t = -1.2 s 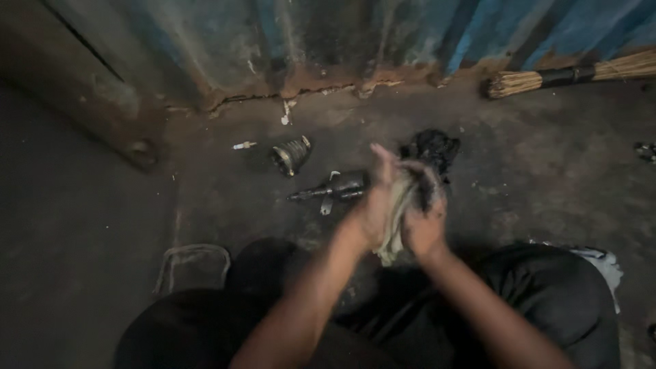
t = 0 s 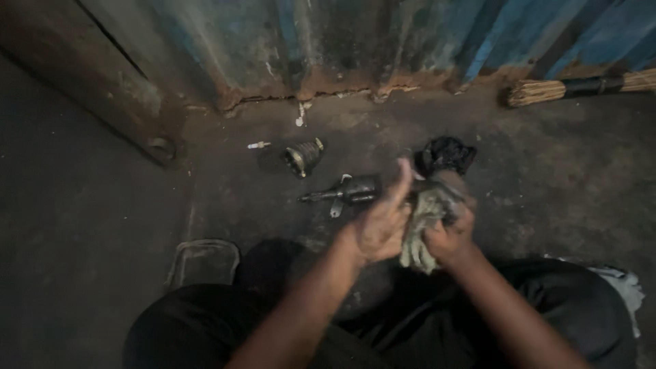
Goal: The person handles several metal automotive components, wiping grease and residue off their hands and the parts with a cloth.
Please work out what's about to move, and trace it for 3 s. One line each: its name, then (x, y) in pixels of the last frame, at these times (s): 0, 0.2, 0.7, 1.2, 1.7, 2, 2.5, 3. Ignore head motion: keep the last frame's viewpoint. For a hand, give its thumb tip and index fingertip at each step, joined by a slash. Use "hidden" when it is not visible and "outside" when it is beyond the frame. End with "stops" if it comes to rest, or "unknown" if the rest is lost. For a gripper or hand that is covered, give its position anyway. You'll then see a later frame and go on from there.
greasy pale green cloth rag: (425, 223) (431, 208) (478, 186) (466, 190) (485, 178) (440, 163) (411, 162) (446, 215)
left hand: (403, 187)/(444, 180) (413, 173)/(437, 185) (413, 154)/(421, 154) (390, 171)/(388, 169) (355, 158)/(380, 181) (289, 161)/(319, 143) (314, 123)/(319, 107) (395, 183)/(419, 174)
right hand: (422, 208)/(420, 185) (427, 183)/(462, 134) (525, 170)/(483, 137) (588, 161)/(531, 130) (628, 157)/(564, 109) (600, 159)/(556, 137) (532, 161)/(509, 124) (586, 142)/(456, 119)

